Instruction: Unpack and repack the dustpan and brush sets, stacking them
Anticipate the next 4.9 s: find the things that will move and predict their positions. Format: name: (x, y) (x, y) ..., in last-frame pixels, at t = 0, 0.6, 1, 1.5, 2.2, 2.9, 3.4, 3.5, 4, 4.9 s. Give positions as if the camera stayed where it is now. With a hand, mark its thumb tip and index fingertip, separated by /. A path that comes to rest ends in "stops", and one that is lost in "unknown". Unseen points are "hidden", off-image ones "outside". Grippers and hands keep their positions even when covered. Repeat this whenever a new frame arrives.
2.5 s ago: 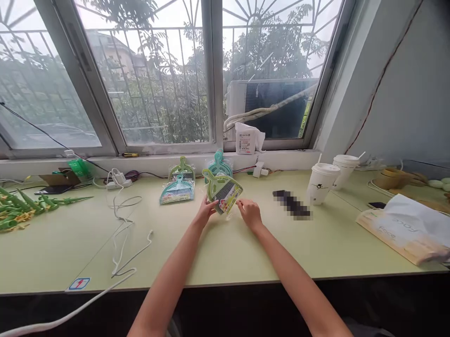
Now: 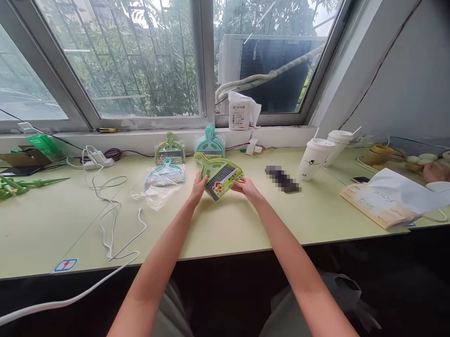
green dustpan: (220, 176) (219, 184) (222, 182) (226, 184) (206, 181) (212, 192) (237, 194) stops
green brush with grey bristles: (219, 174) (218, 184) (222, 182) (228, 181) (239, 183) (253, 195) (237, 196) (237, 194) (236, 196) (233, 191)
colourful label card: (227, 183) (262, 183) (265, 179) stops
left hand: (209, 174)/(208, 171) (206, 175)/(209, 176) (211, 175)/(214, 172) (220, 178)/(223, 170) (195, 177)/(194, 170) (196, 184)/(195, 186) (222, 188)/(220, 198) (219, 187)/(217, 190) (213, 190)/(219, 190) (225, 183)/(225, 177)
right hand: (231, 181)/(232, 180) (263, 179)/(256, 176) (234, 176)/(231, 174) (231, 176)/(234, 177) (240, 173)/(242, 177) (244, 186)/(248, 185) (229, 189)/(231, 188) (228, 190)/(230, 189) (226, 192)/(228, 191) (229, 182)/(232, 178)

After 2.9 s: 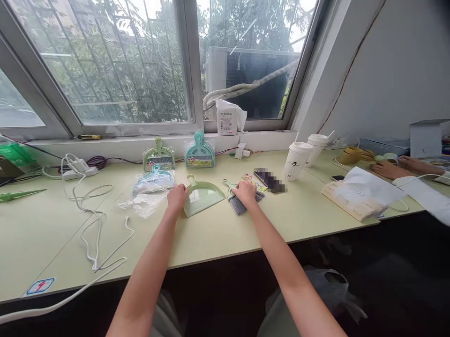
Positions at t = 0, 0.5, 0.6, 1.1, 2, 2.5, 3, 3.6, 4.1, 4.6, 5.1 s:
green dustpan: (202, 197) (228, 197) (227, 197) (226, 197) (226, 195) (200, 185) (196, 183) (209, 183) (207, 182) (209, 178) (212, 181)
green brush with grey bristles: (243, 198) (227, 199) (227, 198) (226, 199) (224, 195) (200, 185) (196, 183) (207, 182) (205, 180) (207, 177) (210, 180)
colourful label card: (254, 182) (254, 182) (254, 182) (254, 182) (254, 182) (247, 182) (228, 188) (211, 189) (213, 189) (215, 184) (217, 188)
left hand: (186, 189)/(186, 192) (213, 192)/(210, 202) (210, 191)/(207, 194) (204, 195)/(210, 194) (215, 187)/(215, 181) (194, 185)/(191, 181) (189, 184)/(185, 181) (203, 183)/(203, 180) (206, 189)/(201, 180) (209, 190)/(204, 177) (209, 191)/(208, 178)
right hand: (234, 189)/(238, 188) (219, 192)/(221, 192) (219, 194)/(220, 193) (217, 196)/(219, 195) (219, 186)/(222, 182) (239, 185)/(238, 182) (228, 190)/(226, 185) (213, 189)/(210, 180) (212, 190)/(212, 181) (219, 182)/(221, 176) (219, 184)/(219, 183)

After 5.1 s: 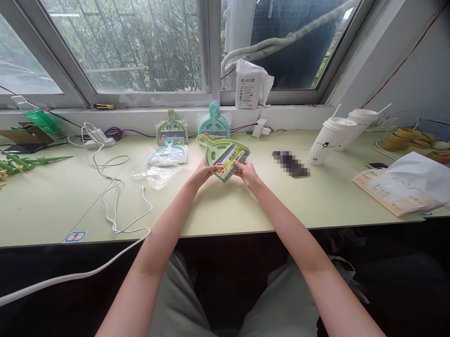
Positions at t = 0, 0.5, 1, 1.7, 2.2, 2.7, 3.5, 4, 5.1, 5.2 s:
green dustpan: (225, 157) (230, 155) (226, 161) (230, 165) (229, 161) (233, 152) (229, 155) (229, 154) (232, 147) (233, 147)
green brush with grey bristles: (224, 155) (229, 154) (224, 159) (228, 163) (228, 160) (232, 150) (227, 153) (228, 152) (231, 146) (232, 146)
colourful label card: (231, 164) (234, 161) (231, 166) (235, 167) (233, 165) (237, 156) (235, 160) (233, 159) (235, 156) (236, 155)
clear plastic bag: (158, 174) (153, 175) (193, 158) (189, 151) (204, 147) (205, 142) (206, 136) (218, 139) (226, 143) (228, 144)
left hand: (222, 167)/(221, 153) (181, 161)/(172, 154) (194, 168)/(202, 164) (192, 159)/(199, 155) (208, 159)/(216, 157) unknown
right hand: (233, 160)/(233, 160) (238, 161)/(238, 159) (235, 164)/(235, 161) (237, 166)/(237, 164) (235, 163)/(235, 161) (240, 156)/(240, 156) (237, 158)/(236, 156) (234, 158)/(235, 156) (239, 156)/(246, 154) (241, 156)/(247, 153)

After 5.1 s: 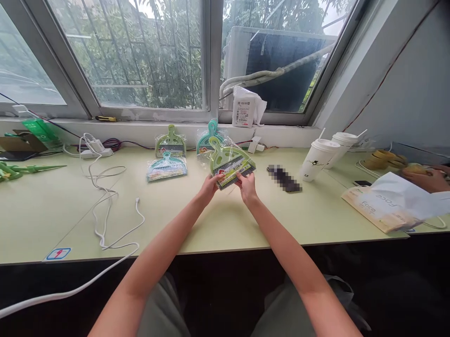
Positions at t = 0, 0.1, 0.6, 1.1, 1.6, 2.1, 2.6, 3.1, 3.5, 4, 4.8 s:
green dustpan: (230, 163) (231, 163) (231, 163) (227, 163) (219, 165) (222, 173) (223, 170) (226, 167) (222, 166) (214, 156) (210, 144)
green brush with grey bristles: (229, 162) (230, 162) (230, 162) (226, 162) (218, 164) (222, 172) (223, 170) (227, 166) (222, 165) (214, 155) (210, 143)
colourful label card: (233, 171) (234, 171) (235, 170) (230, 170) (220, 171) (225, 178) (225, 177) (226, 175) (222, 174) (215, 164) (210, 152)
clear plastic bag: (225, 159) (228, 160) (230, 162) (227, 163) (219, 166) (222, 174) (223, 171) (227, 168) (222, 167) (214, 157) (210, 144)
left hand: (226, 175)/(226, 170) (228, 176)/(228, 172) (226, 175)/(222, 167) (221, 175)/(216, 166) (208, 174)/(209, 171) (216, 182)/(219, 179) (218, 186)/(219, 177) (218, 178)/(213, 170) (210, 175)/(205, 173) (202, 167)/(201, 162) (197, 155)/(198, 151)

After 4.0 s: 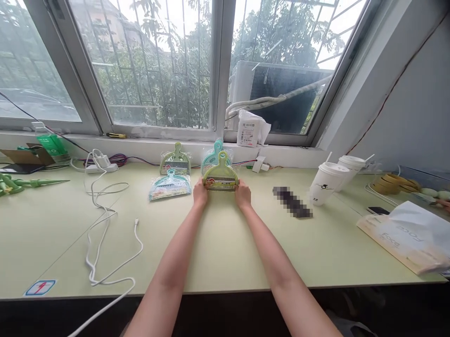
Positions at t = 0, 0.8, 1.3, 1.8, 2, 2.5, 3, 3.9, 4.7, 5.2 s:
green dustpan: (221, 176) (217, 163) stops
green brush with grey bristles: (221, 175) (217, 162) stops
colourful label card: (221, 184) (216, 170) stops
clear plastic bag: (221, 177) (217, 163) stops
light blue dustpan: (170, 186) (170, 186) (170, 186) (170, 186) (166, 188) (194, 212) (227, 206) (221, 194) (228, 199) (236, 195)
light blue brush: (170, 185) (170, 185) (170, 185) (170, 185) (166, 186) (194, 210) (227, 204) (220, 192) (226, 196) (234, 193)
colourful label card: (169, 192) (169, 192) (169, 192) (169, 192) (165, 194) (189, 220) (228, 218) (227, 203) (235, 203) (243, 199)
clear plastic bag: (170, 187) (170, 187) (170, 187) (170, 187) (166, 189) (195, 213) (227, 207) (221, 195) (196, 184) (171, 190)
left hand: (206, 186)/(207, 181) (202, 173)/(203, 169) (204, 168)/(199, 165) (201, 171)/(196, 164) (192, 180)/(186, 173) (216, 206)/(217, 203) (214, 194)/(210, 192) (209, 192)/(213, 193) (183, 182)/(186, 184) (182, 191)/(174, 187)
right hand: (237, 186)/(237, 183) (230, 173)/(233, 166) (232, 170)/(236, 164) (246, 171)/(248, 168) (249, 176)/(250, 176) (230, 195)/(228, 197) (242, 192)/(241, 192) (231, 196)/(238, 193) (238, 196)/(240, 192) (245, 194)/(248, 192)

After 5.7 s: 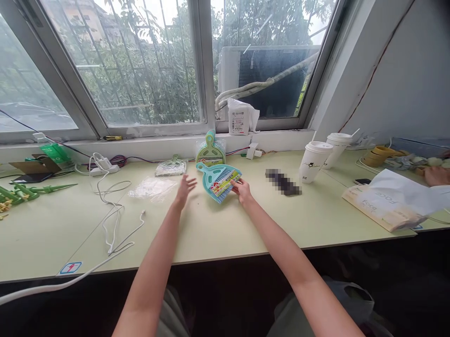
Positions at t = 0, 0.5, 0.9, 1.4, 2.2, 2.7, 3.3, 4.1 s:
light blue dustpan: (219, 182) (201, 185) (215, 191) (213, 188) (201, 197) (212, 197) (230, 197) (232, 198)
light blue brush: (218, 180) (201, 185) (215, 191) (231, 183) (247, 195) (245, 192) (230, 199) (232, 200)
colourful label card: (225, 184) (266, 175) (268, 185) stops
right hand: (231, 181)/(234, 179) (267, 175)/(248, 175) (238, 175)/(232, 177) (237, 172)/(230, 176) (243, 188)/(245, 185) (237, 186)/(238, 182) (220, 196)/(219, 190) (221, 194)/(221, 189)

